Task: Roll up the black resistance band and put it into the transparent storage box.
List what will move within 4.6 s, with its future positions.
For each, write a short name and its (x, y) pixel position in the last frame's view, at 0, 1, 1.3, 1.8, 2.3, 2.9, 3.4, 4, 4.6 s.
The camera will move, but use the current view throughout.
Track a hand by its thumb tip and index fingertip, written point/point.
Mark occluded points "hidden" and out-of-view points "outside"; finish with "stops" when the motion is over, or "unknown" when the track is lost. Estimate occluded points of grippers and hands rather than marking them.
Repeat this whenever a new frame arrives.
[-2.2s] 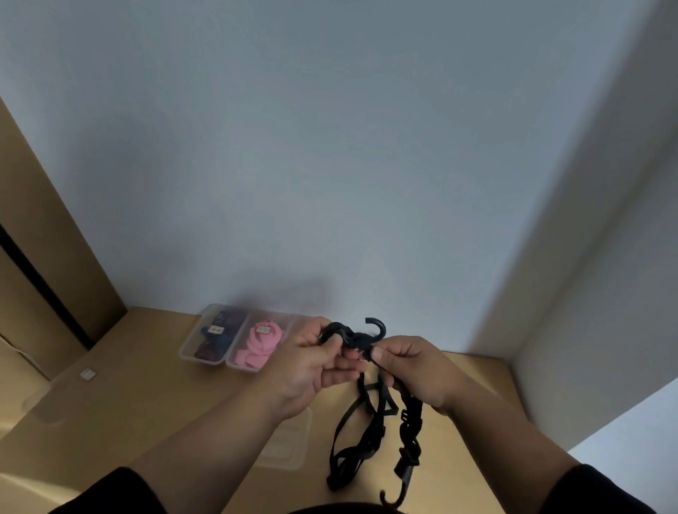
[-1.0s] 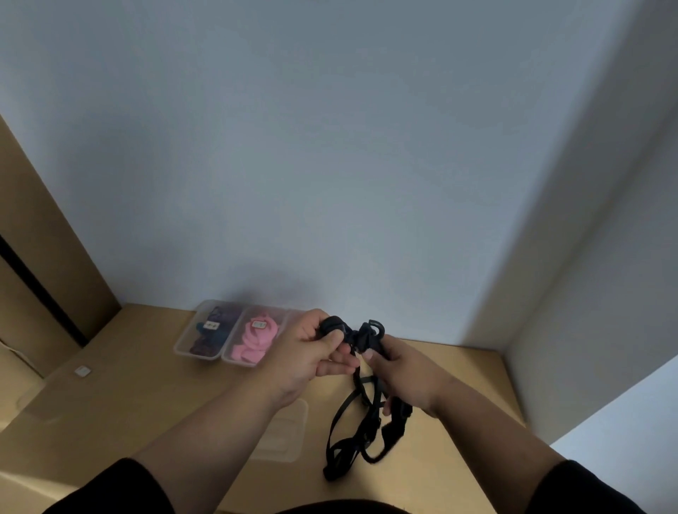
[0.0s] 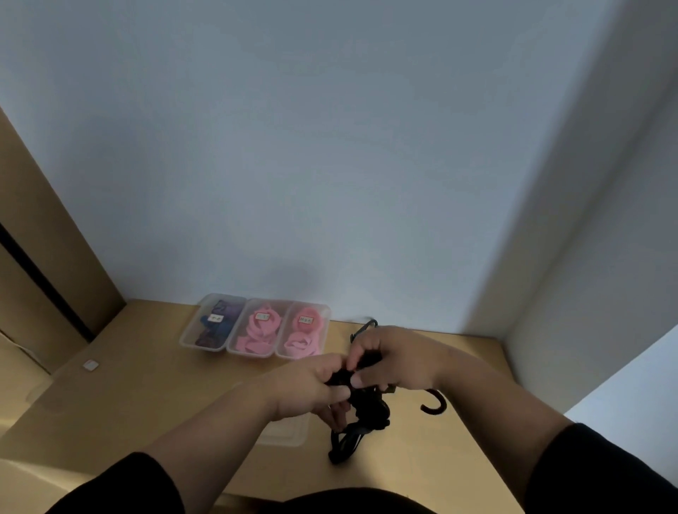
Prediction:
black elastic band with hooks: (367, 392) (353, 341) (347, 347) (353, 362) (357, 341) (361, 333) (340, 329) (310, 331) (271, 372)
left hand: (349, 392)/(360, 383) (344, 343)/(333, 348) (340, 347)/(327, 350) (344, 363)/(337, 365) (343, 342)/(342, 343) (341, 339)/(346, 342) (315, 336)/(324, 339) (285, 333)/(292, 339) (253, 387)/(253, 363)
right hand: (352, 381)/(351, 375) (355, 363)/(349, 376) (351, 365)/(357, 346) (359, 364)/(361, 371) (351, 349)/(373, 355) (347, 362)/(363, 317) (339, 351)/(341, 324) (325, 348)/(324, 318) (294, 398)/(289, 360)

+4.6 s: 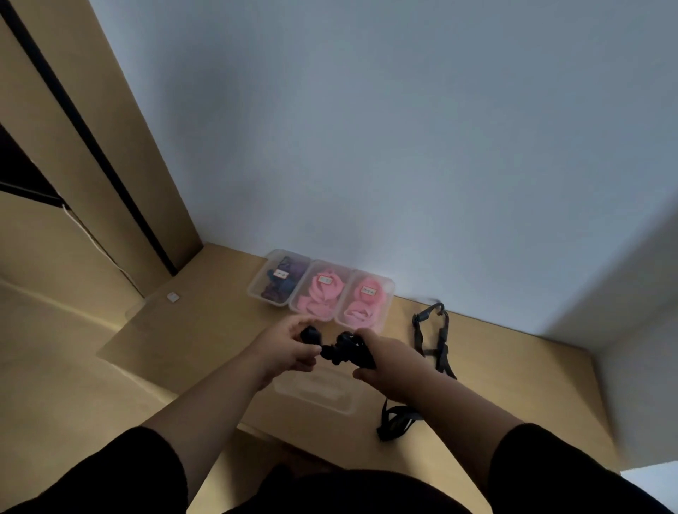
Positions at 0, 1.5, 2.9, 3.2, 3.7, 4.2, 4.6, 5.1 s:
black elastic band with hooks: (342, 348) (339, 364) (357, 385) stops
black elastic band with hooks: (434, 355) (434, 355) (464, 402) (464, 389) (502, 347) (565, 338) (561, 344) (559, 334)
left hand: (316, 352)/(318, 328) (344, 363)/(348, 357) (456, 443)/(448, 432) (467, 394)/(462, 390) (534, 283)/(535, 274) (534, 316)/(535, 291) (501, 326)/(479, 319) (548, 366)/(541, 349)
right hand: (354, 371)/(353, 332) (398, 378)/(397, 357) (463, 432)/(465, 440) (465, 411)/(471, 418) (513, 343)/(511, 335) (615, 304)/(598, 310) (645, 298)/(619, 304) (623, 305)/(616, 319)

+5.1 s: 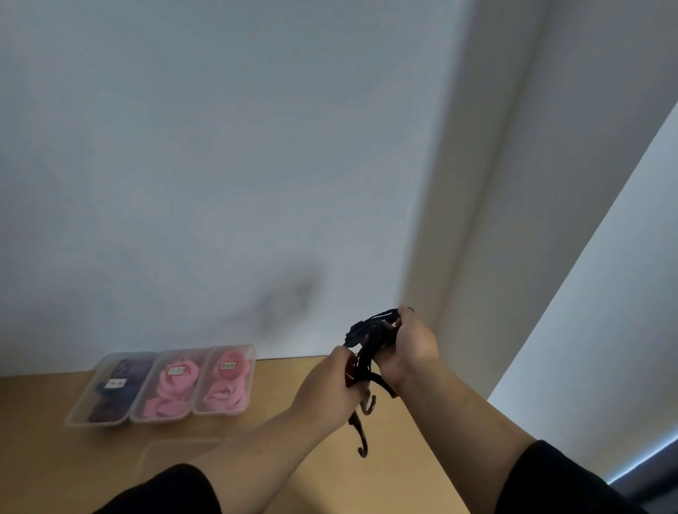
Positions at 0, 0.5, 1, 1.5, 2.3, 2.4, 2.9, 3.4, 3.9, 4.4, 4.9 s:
black elastic band with hooks: (371, 348) (378, 343) (373, 391) (397, 383) (377, 398) (379, 399) (400, 411) (398, 427) (394, 418) (384, 436) (365, 436)
left hand: (365, 378)/(357, 366) (367, 308)/(360, 323) (361, 324)/(366, 321) (336, 348)/(329, 358) (325, 353)/(332, 326) (324, 356)/(324, 340) (304, 328)/(307, 337) (306, 388)/(303, 395) (317, 394)/(333, 399) (292, 364)/(290, 373) (302, 408)/(314, 416)
right hand: (393, 312)/(390, 324) (397, 321)/(380, 350) (354, 313)/(357, 299) (356, 307)/(357, 319) (325, 349)/(330, 361) (325, 349)/(328, 363) (344, 347)/(342, 362) (332, 389)/(339, 385) (336, 370)/(336, 371) (322, 396)/(328, 405) (328, 405)/(333, 407)

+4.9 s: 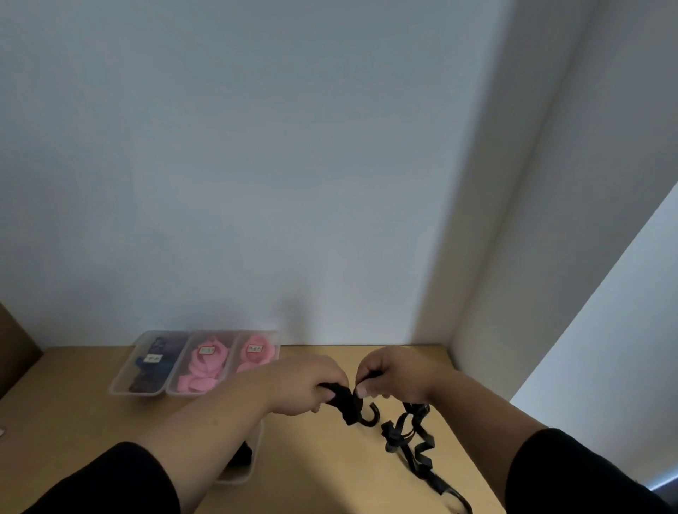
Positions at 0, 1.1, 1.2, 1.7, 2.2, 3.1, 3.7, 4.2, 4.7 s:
black elastic band with hooks: (390, 422) (368, 429) (366, 420) (346, 359) (348, 409) (310, 350) (324, 380) (303, 344) (307, 380)
left hand: (329, 390)/(341, 398) (325, 400)/(335, 405) (327, 396)/(340, 400) (324, 350)/(324, 363) (322, 394)/(329, 399) (289, 346)/(283, 353) (307, 378)/(321, 376) (284, 349)/(287, 355) (293, 371)/(285, 379)
right hand: (355, 389)/(359, 392) (353, 416)/(350, 406) (351, 394)/(347, 390) (337, 393)/(340, 396) (341, 386)/(347, 382) (326, 379)/(328, 371) (314, 347)/(317, 357) (310, 363)/(317, 381) (322, 400)/(329, 386)

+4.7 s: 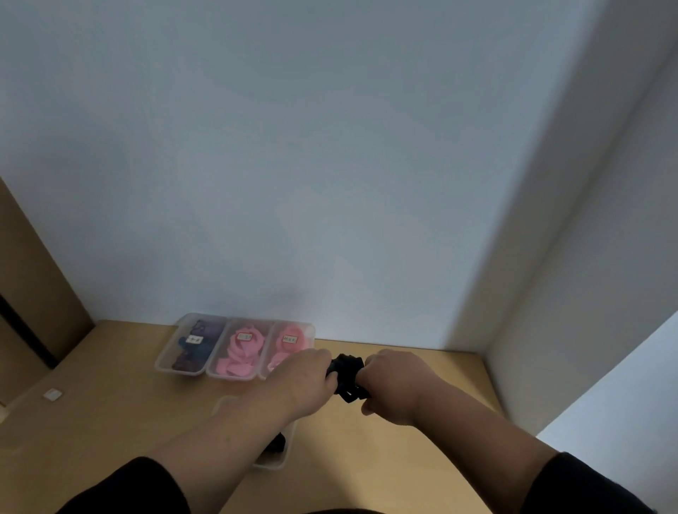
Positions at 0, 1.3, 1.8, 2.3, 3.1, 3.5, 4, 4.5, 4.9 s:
black elastic band with hooks: (347, 377) (363, 362) (344, 332) (340, 342) (341, 315) (340, 324) (319, 320) (329, 372) (330, 377)
left hand: (333, 367)/(325, 374) (356, 389)/(368, 370) (326, 352)/(338, 347) (327, 366)/(336, 361) (312, 340)/(314, 338) (309, 351)/(314, 347) (319, 337)/(327, 343) (323, 393)/(326, 400) (325, 401)/(334, 395)
right hand: (362, 399)/(368, 386) (371, 359)/(377, 375) (359, 358)/(364, 372) (363, 353)/(376, 357) (347, 329)/(340, 341) (348, 344)/(349, 355) (328, 336)/(335, 375) (325, 417)/(315, 331) (316, 407)/(320, 360)

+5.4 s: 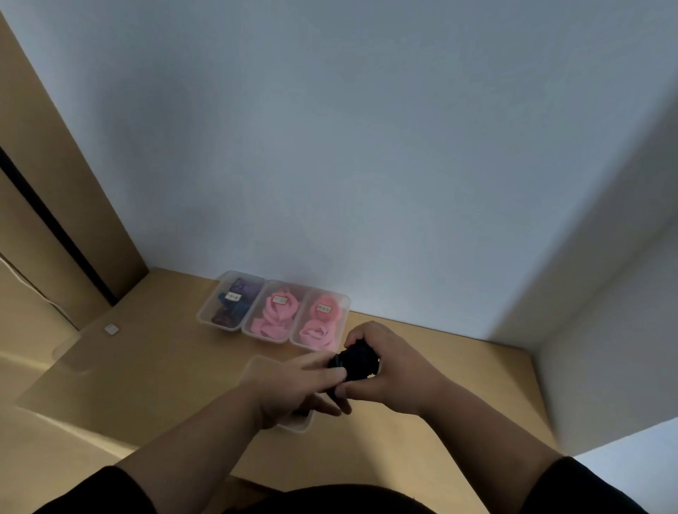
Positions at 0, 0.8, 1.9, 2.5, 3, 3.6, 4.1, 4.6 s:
black elastic band with hooks: (355, 365) (292, 374) (268, 391) (274, 395) (274, 398) (274, 398) hidden hidden
transparent lid with label: (105, 335) (105, 335) (105, 335) (105, 335) (105, 335) (105, 335) (107, 332) (119, 340)
left hand: (344, 377)/(356, 370) (281, 382)/(289, 381) (248, 383)/(259, 360) (252, 393)/(260, 357) (240, 377)/(246, 356) (131, 355)/(140, 348) (84, 356)/(55, 331) (97, 364)/(76, 339)
right hand: (338, 387)/(346, 350) (283, 391)/(284, 356) (258, 380)/(263, 362) (268, 363)/(278, 363) (275, 345)/(282, 354) (161, 313)/(170, 317) (128, 313)/(145, 302) (135, 310)/(143, 317)

